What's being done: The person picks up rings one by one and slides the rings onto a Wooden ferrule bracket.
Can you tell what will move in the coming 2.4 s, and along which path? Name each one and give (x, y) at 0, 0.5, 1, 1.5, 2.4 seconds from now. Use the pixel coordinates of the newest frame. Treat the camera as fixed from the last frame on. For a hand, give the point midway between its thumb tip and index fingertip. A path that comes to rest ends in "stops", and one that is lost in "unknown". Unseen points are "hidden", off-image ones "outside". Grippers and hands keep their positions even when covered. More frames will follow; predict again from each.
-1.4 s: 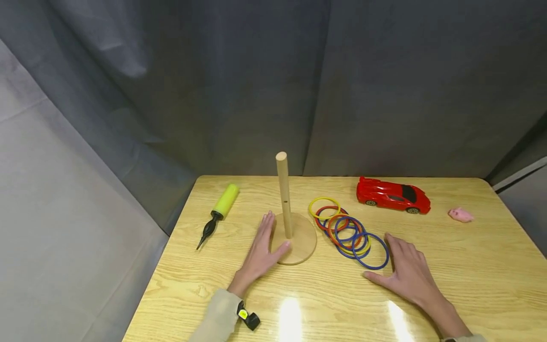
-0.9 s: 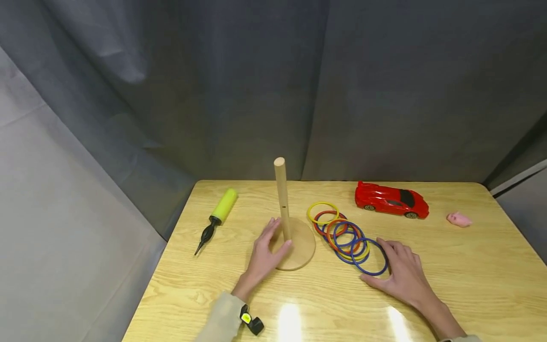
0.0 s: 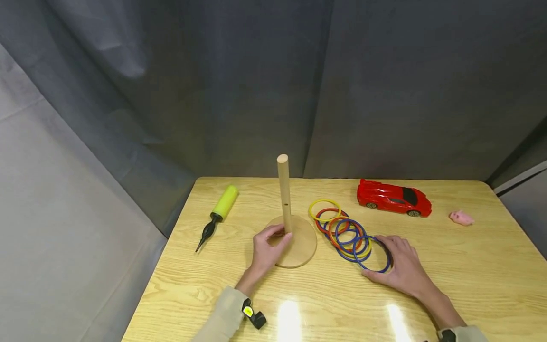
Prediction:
blue plastic ring: (373, 255) (373, 254) (370, 238) (352, 208) (309, 156)
right hand: (373, 252) (373, 252) (372, 237) (355, 207) (314, 160)

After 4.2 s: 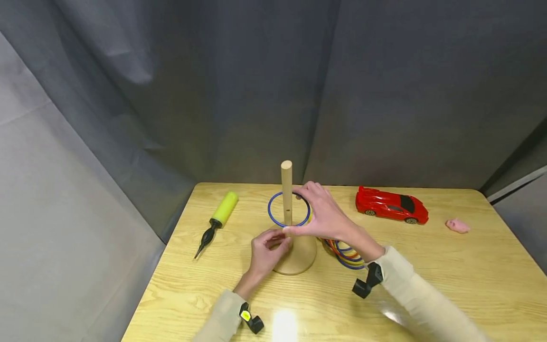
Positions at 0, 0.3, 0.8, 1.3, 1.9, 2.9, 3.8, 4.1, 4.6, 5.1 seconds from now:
blue plastic ring: (289, 210) (288, 219) (288, 231) (288, 242) (289, 247) stops
blue plastic ring: hidden (350, 243) (350, 243) (350, 243) (350, 243) (350, 243) (351, 244) (351, 243) (353, 243) (357, 233)
left hand: (296, 235) (294, 236) (289, 235) (285, 245) stops
right hand: (295, 210) (294, 220) (294, 231) (295, 241) (296, 245) (347, 239) (359, 243) (356, 242) (356, 243) (358, 230)

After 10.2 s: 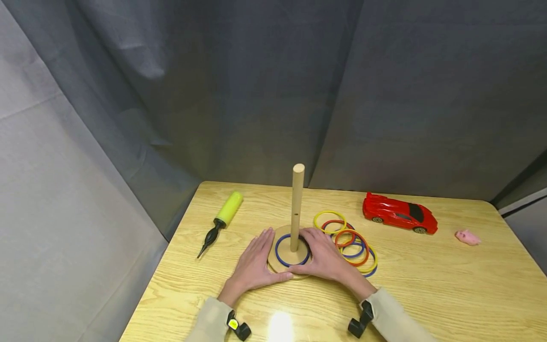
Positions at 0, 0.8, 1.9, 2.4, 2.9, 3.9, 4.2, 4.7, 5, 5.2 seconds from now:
red plastic ring: (351, 248) (351, 248) (351, 247) (352, 247) (355, 245) (353, 239) (350, 226) (342, 204) (341, 187) (336, 178)
right hand: (300, 247) (343, 239) (356, 244) (357, 245) (359, 244) (356, 236) (354, 225) (346, 204) (344, 188) (339, 181)

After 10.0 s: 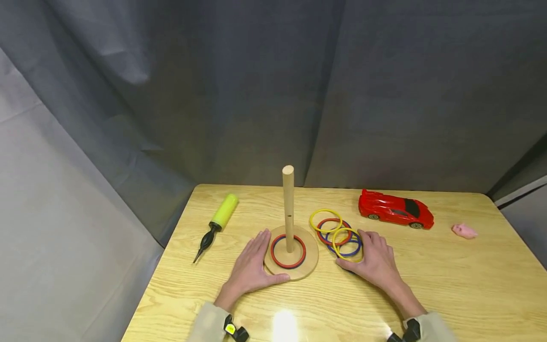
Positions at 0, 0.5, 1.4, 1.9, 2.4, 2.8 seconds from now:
yellow plastic ring: (349, 245) (353, 243) (355, 240) (354, 228) (344, 196) (330, 176)
right hand: (353, 243) (356, 240) (359, 236) (356, 224) (346, 195) (334, 177)

